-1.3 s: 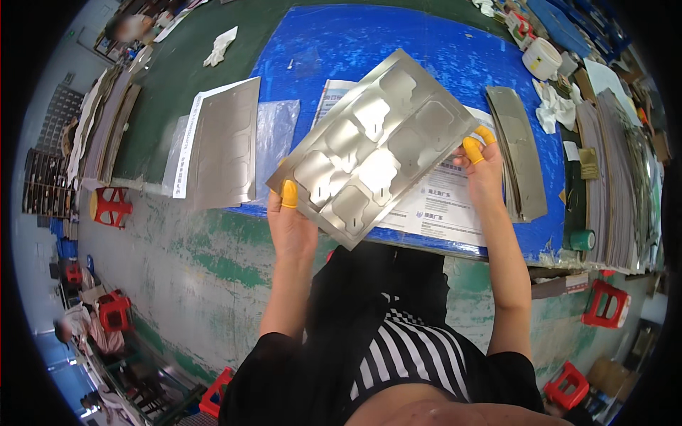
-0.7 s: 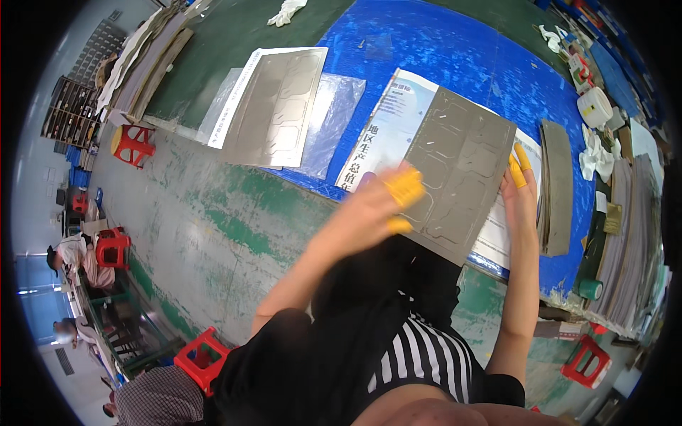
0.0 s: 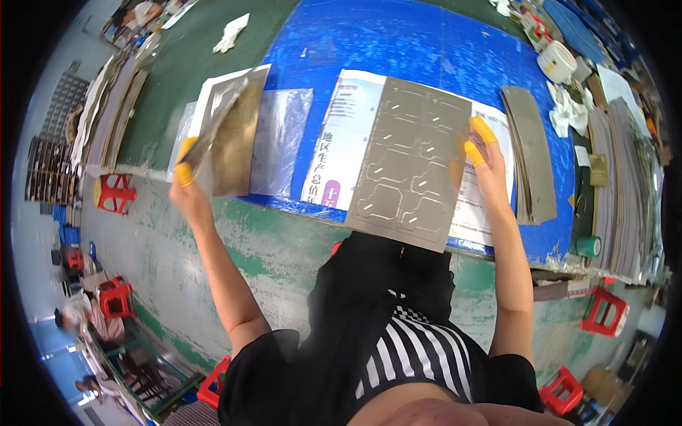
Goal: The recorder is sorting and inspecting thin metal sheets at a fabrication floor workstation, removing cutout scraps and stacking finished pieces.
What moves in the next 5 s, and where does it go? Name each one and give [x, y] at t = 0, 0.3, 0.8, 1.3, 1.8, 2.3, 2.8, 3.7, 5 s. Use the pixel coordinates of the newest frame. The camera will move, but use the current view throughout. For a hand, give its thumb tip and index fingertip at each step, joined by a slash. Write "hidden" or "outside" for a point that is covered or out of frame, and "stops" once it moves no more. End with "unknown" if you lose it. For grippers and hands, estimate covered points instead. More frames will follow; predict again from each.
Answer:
thin etched metal sheet: [227, 130] [250, 97] [300, 136] [419, 163] stops
thin etched metal sheet: hidden hidden [237, 128] [237, 128] [237, 128] [237, 128] [237, 128] [233, 132] [267, 112]
left hand: [190, 161]/[192, 147] [175, 182]/[184, 163] [238, 181]/[243, 163] [422, 240]/[444, 227] [427, 249]/[443, 232] [423, 247]/[439, 229] [398, 231]/[412, 210] [211, 164]/[216, 154] [235, 175]/[220, 156]
right hand: [470, 148]/[476, 123] [472, 148]/[476, 123] [470, 148]/[473, 125] [470, 145]/[462, 135] [459, 150]/[465, 130] [469, 146]/[481, 150] [476, 146]/[481, 125] [476, 148]/[478, 124] [470, 150]/[473, 127]

